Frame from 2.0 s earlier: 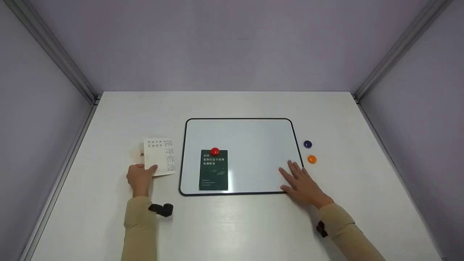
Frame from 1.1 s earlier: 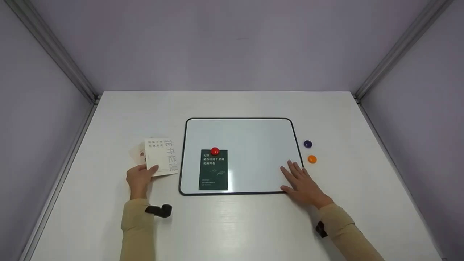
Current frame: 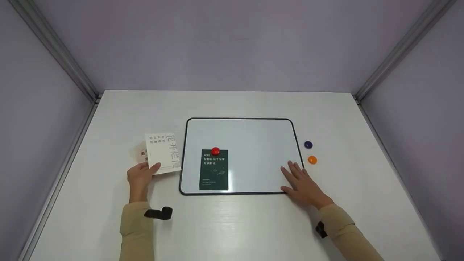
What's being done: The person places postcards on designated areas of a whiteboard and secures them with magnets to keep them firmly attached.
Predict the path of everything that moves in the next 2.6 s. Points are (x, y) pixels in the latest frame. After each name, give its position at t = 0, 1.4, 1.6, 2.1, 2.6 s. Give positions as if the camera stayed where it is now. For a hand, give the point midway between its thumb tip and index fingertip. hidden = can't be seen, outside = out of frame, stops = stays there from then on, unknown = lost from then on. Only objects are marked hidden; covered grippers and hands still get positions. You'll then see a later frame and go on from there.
white postcard with grey Chinese lettering: (163, 153) (176, 151) (177, 151) (182, 153) (187, 153)
left hand: (158, 162) (169, 161) (171, 160) (175, 162) (180, 163)

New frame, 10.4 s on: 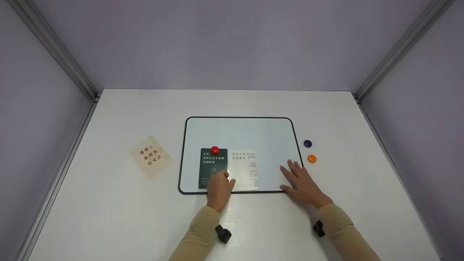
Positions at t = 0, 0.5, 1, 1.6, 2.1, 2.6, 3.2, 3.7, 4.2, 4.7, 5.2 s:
left hand: (233, 177) (235, 175) (239, 180) (240, 189) stops

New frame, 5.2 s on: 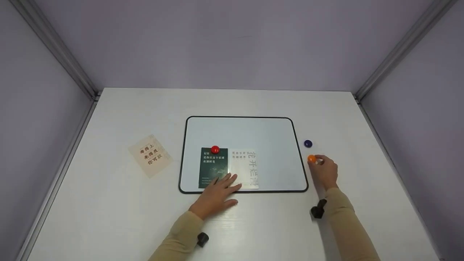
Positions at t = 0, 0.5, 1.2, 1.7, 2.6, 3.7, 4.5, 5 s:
orange round magnet: (312, 159) (310, 158) (307, 155) (301, 153) (288, 151) (274, 150) (266, 149) (262, 148)
right hand: (311, 158) (310, 156) (306, 155) (302, 153) (289, 150) (274, 150) (266, 148) (262, 148)

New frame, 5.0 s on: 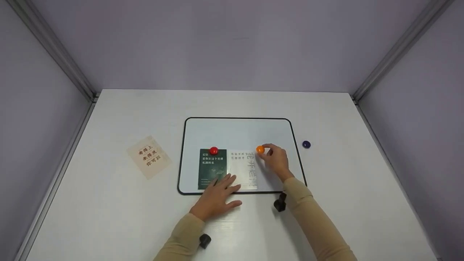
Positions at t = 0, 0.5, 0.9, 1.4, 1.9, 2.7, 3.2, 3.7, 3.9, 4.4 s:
orange round magnet: (260, 149) (257, 149) (254, 150) (252, 149) (248, 149) (243, 148) stops
right hand: (260, 149) (257, 149) (254, 149) (252, 149) (248, 149) (244, 147) stops

